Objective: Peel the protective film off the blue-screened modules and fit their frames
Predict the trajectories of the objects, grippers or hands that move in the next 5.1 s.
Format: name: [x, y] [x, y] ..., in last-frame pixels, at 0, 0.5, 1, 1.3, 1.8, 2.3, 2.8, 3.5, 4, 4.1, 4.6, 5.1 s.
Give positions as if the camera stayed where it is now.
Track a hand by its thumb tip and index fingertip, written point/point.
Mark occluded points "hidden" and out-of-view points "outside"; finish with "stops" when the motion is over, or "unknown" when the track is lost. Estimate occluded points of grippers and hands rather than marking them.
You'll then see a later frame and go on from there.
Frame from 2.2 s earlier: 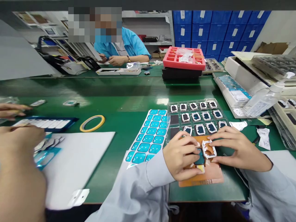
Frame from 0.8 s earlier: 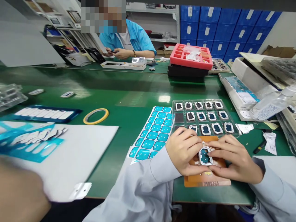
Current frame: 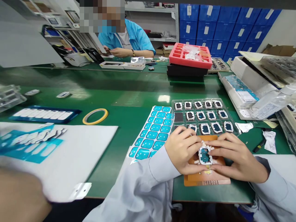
white watch frame: [205, 155] [207, 155] [208, 151] [212, 148] [213, 151] [214, 155] [204, 145] [203, 147] [206, 154] [208, 154] [207, 150] [202, 146]
blue-filmed screen module: [205, 156] [206, 155] [208, 153] [212, 148] [213, 150] [215, 155] [204, 144] [203, 147] [208, 155] [209, 155] [208, 150] [202, 145]
white wiping cloth: [244, 127] [244, 127] [244, 127] [244, 127] [244, 127] [244, 127] [243, 127] [246, 121] [221, 140] [219, 139] [218, 143] [226, 131]
left hand: [212, 170]/[205, 146] [217, 174]/[210, 147] [208, 149]/[210, 141] [214, 163]/[210, 140] [213, 163]/[213, 141] [214, 171]/[218, 147] [200, 147]/[204, 132] [200, 144]/[208, 133] [204, 153]/[214, 141] [205, 156]/[215, 142] [205, 151]/[213, 139] [199, 141]/[207, 135]
right hand: [211, 164]/[210, 156] [211, 163]/[212, 152] [214, 150]/[214, 145] [218, 141]/[219, 142] [220, 148]/[219, 144] [218, 157]/[220, 151] [253, 129]/[250, 124] [250, 117]/[244, 122] [223, 141]/[223, 142] [219, 142]/[220, 142] [213, 144]/[217, 148] [239, 124]/[241, 127]

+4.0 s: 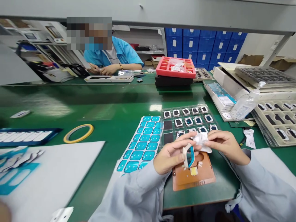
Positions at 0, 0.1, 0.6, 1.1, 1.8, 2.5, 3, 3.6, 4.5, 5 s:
white watch frame: [188, 156] [190, 156] [189, 152] [185, 149] [187, 156] [188, 162] [191, 168] [190, 166] [190, 165] [192, 156]
blue-filmed screen module: [191, 157] [192, 157] [190, 152] [187, 149] [189, 156] [190, 164] [193, 169] [192, 167] [193, 166] [194, 156]
white wiping cloth: [202, 142] [201, 141] [200, 145] [207, 133] [205, 141] [204, 153] [210, 155] [213, 158] [211, 158] [201, 147]
left hand: [186, 155]/[195, 143] [187, 158]/[196, 144] [187, 153]/[194, 142] [182, 145]/[190, 139] [183, 156]/[193, 146] [184, 164]/[197, 150] [188, 173]/[201, 158] [187, 169]/[200, 154] [188, 170]/[200, 154] [191, 151]/[198, 146]
right hand: [205, 143]/[206, 143] [202, 144]/[203, 144] [197, 147]/[201, 150] [216, 126]/[220, 128] [215, 136]/[219, 136] [214, 132]/[208, 133] [209, 157]/[208, 158] [211, 155]/[204, 161] [209, 155]/[202, 155] [206, 149]/[197, 148]

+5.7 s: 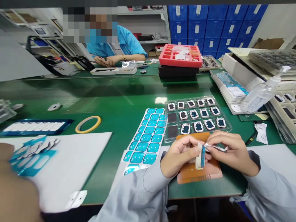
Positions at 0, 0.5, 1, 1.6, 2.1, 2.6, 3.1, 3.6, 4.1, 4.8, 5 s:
white watch frame: [200, 157] [201, 157] [200, 158] [201, 159] [200, 158] [201, 160] [201, 160] [195, 149] [193, 152] [198, 156] [196, 154]
blue-filmed screen module: [203, 157] [203, 157] [203, 159] [204, 160] [203, 159] [203, 160] [203, 161] [197, 148] [194, 152] [197, 160] [195, 155]
left hand: [203, 149]/[201, 147] [203, 150]/[198, 149] [204, 151]/[196, 150] [205, 151]/[196, 153] [201, 149]/[195, 151] [202, 149]/[196, 152] [202, 151]/[196, 153] [194, 137]/[195, 143] [191, 138]/[200, 143] [196, 150]/[208, 151] [194, 142]/[205, 147]
right hand: [207, 147]/[206, 149] [207, 148]/[206, 150] [206, 148]/[206, 152] [206, 147]/[207, 152] [206, 147]/[207, 152] [206, 147]/[207, 151] [207, 147]/[207, 152] [211, 138]/[213, 142] [210, 144]/[211, 146] [214, 151]/[215, 141] [220, 152]/[217, 133]

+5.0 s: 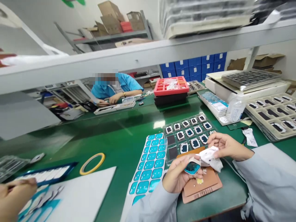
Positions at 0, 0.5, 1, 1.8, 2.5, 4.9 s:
white watch frame: [192, 166] [185, 159] [185, 159] [186, 162] [186, 158] [195, 158]
blue-filmed screen module: [192, 168] [185, 161] [185, 161] [186, 163] [186, 159] hidden
white wiping cloth: [211, 158] [201, 155] [213, 136] [241, 94] [240, 96] hidden
left hand: [189, 156]/[200, 158] [182, 152]/[190, 147] [183, 152]/[188, 146] [185, 154]/[190, 153] [184, 151]/[189, 147] [195, 160]/[201, 144]
right hand: [213, 160]/[208, 145] [208, 161]/[199, 145] [212, 141]/[206, 139] [235, 92]/[237, 89] [237, 93]/[233, 94] unknown

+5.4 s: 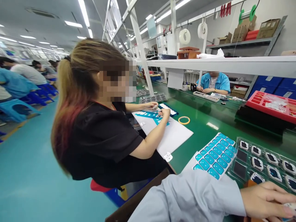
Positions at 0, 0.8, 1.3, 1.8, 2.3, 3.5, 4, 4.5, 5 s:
white watch frame: [294, 210] [292, 206] [294, 209] [294, 210] [293, 210] outside [294, 212] [289, 210] [279, 197]
blue-filmed screen module: hidden hidden outside outside [293, 211] outside outside [290, 211] [280, 197]
left hand: outside outside outside outside outside outside outside [293, 202]/[295, 206] [275, 179]/[284, 193]

